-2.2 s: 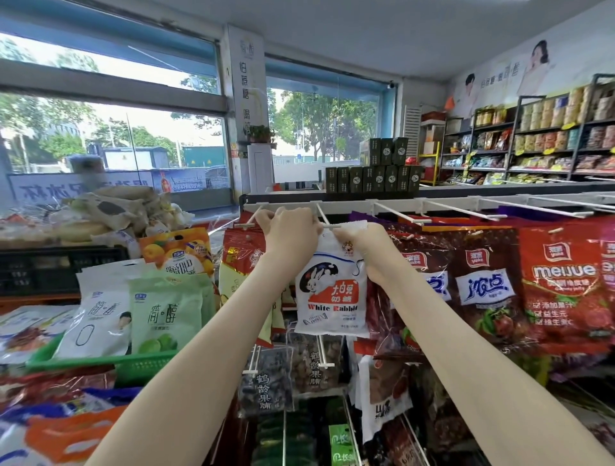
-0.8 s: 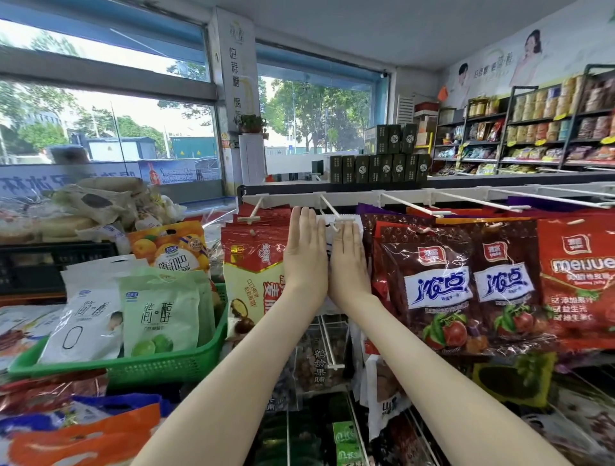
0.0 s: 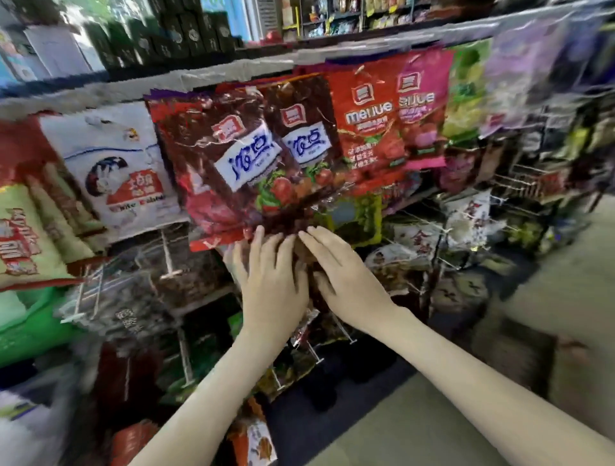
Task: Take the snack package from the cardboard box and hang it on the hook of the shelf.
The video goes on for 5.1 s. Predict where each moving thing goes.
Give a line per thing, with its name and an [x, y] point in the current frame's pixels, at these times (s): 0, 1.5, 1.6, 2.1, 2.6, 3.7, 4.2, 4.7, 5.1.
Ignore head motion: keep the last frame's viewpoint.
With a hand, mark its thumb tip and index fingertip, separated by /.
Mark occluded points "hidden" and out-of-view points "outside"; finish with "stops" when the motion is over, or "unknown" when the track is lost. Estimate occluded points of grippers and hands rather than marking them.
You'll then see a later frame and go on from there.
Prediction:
White Rabbit candy bag: hidden [520, 358] [520, 358] [515, 362] [542, 311] [298, 323] [102, 292] [137, 195] [143, 185]
left hand: [293, 261]/[285, 240] [514, 356]/[509, 350] [512, 370]/[506, 363] [505, 376]/[506, 369] [526, 317]/[523, 305] [282, 260]/[265, 285] [19, 214]/outside [50, 120]/[62, 130] [42, 102]/[65, 118]
right hand: [319, 270]/[303, 232] [532, 387]/[530, 386] [520, 391]/[522, 392] [523, 388]/[519, 388] [559, 333]/[546, 326] [288, 261]/[302, 283] [18, 211]/[24, 219] [94, 125]/[96, 143] [103, 115]/[120, 134]

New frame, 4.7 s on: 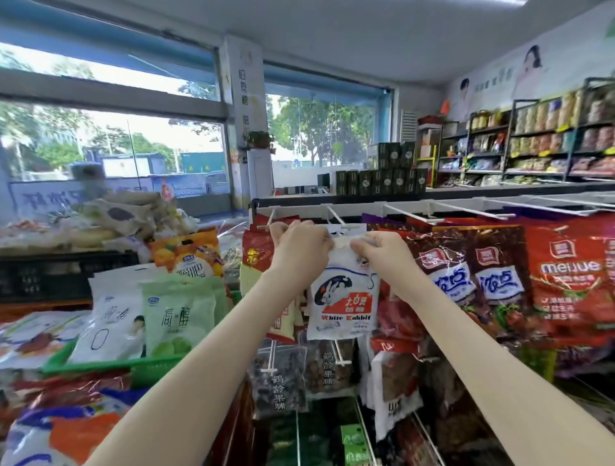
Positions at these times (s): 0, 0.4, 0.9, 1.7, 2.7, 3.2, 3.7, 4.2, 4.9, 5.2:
left hand: [329, 233]/[326, 238] [326, 222]/[328, 231] [325, 222]/[325, 231] [320, 230]/[322, 223] outside outside outside outside outside outside
right hand: [352, 241]/[355, 254] [353, 234]/[355, 246] [351, 230]/[349, 238] [350, 229]/[346, 227] outside outside outside outside outside outside

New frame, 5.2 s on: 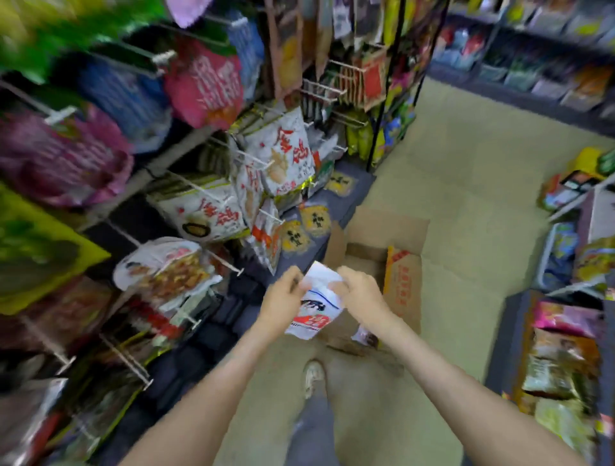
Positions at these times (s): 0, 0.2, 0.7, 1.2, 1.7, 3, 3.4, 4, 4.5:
White Rabbit candy bag: [315, 303] [246, 365] hidden hidden hidden hidden hidden hidden hidden
left hand: [306, 281]/[297, 290] [217, 335]/[205, 356] unknown
right hand: [332, 281]/[343, 288] [252, 326]/[265, 328] unknown

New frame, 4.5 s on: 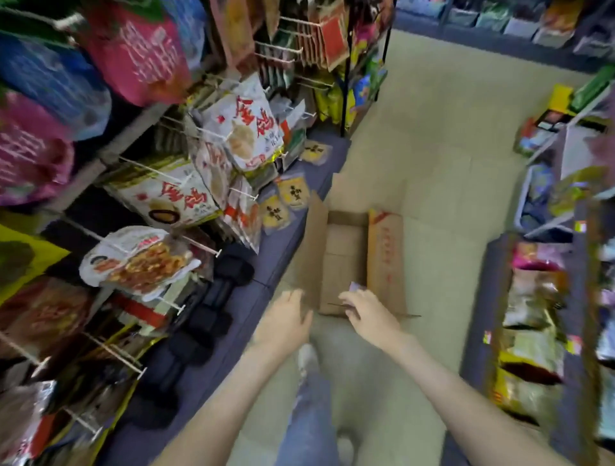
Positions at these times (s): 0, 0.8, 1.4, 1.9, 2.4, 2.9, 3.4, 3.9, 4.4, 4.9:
White Rabbit candy bag: [357, 287] [357, 287] [357, 287] [357, 287] [373, 298] [378, 285] [381, 221] [320, 219] outside hidden
left hand: [308, 308]/[302, 293] [340, 284]/[337, 281] [358, 294]/[350, 289] [381, 300]/[372, 281] [363, 295]/[367, 279] [369, 285]/[366, 284] [373, 211]/[375, 223] [304, 197]/[311, 194] outside unknown
right hand: [349, 310]/[339, 297] [336, 289]/[337, 287] [368, 302]/[382, 283] [404, 301]/[419, 281] [398, 300]/[419, 284] [395, 289]/[412, 275] [390, 210]/[389, 210] [327, 193]/[320, 195] outside unknown

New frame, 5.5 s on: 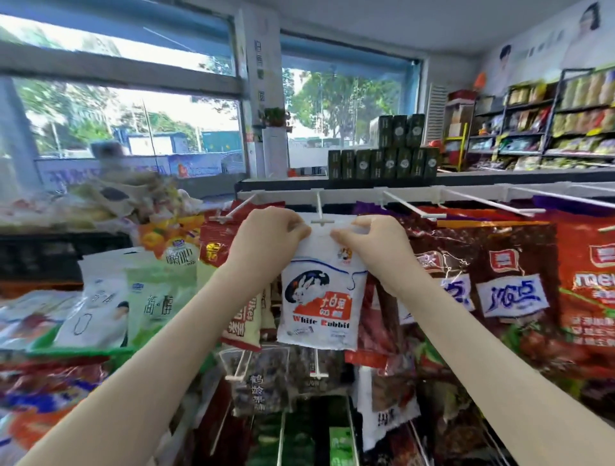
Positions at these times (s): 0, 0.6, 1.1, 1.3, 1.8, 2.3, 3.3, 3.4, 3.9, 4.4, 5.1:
White Rabbit candy bag: [323, 284] [323, 280] [319, 281] [318, 281] [319, 282] [316, 284] [310, 280] [321, 279] [397, 271] stops
dark red Yake fruit candy bag: [437, 293] [437, 293] [437, 293] [437, 293] [437, 293] [437, 293] [437, 293] [437, 293] [430, 300] [410, 300] [424, 290]
left hand: [308, 221]/[305, 224] [304, 215]/[294, 221] [309, 220]/[294, 223] [311, 219]/[297, 217] [319, 233]/[308, 220] [320, 232]/[310, 225] [297, 236]/[299, 214] [335, 248]/[323, 227] [438, 257]/[406, 219] [417, 260]/[391, 224] [404, 238]/[388, 221]
right hand: [323, 227]/[339, 218] [319, 226]/[324, 235] [321, 224]/[330, 233] [327, 215]/[337, 208] [319, 222]/[325, 216] [324, 231]/[322, 225] [348, 242]/[341, 228] [366, 255]/[358, 240] [440, 256]/[439, 228] [429, 247]/[435, 235] [423, 233]/[434, 217]

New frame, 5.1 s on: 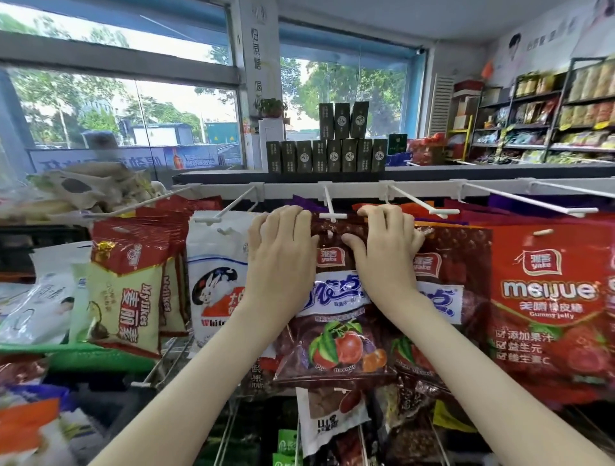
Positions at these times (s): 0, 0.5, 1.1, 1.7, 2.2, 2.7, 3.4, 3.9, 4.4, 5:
left hand: [317, 238]/[303, 219] [346, 302]/[328, 248] [346, 297]/[324, 245] [383, 287]/[374, 259] [278, 189]/[298, 188] [301, 193]/[316, 183] [304, 205]/[308, 209] [300, 201]/[322, 195] [302, 197]/[307, 204] [307, 216]/[302, 218]
right hand: [347, 233]/[360, 216] [353, 282]/[359, 240] [360, 283]/[371, 238] [414, 257]/[408, 246] [336, 233]/[339, 194] [344, 206]/[338, 204] [346, 199]/[329, 206] [343, 199]/[333, 208] [338, 193]/[334, 206] [316, 222]/[324, 206]

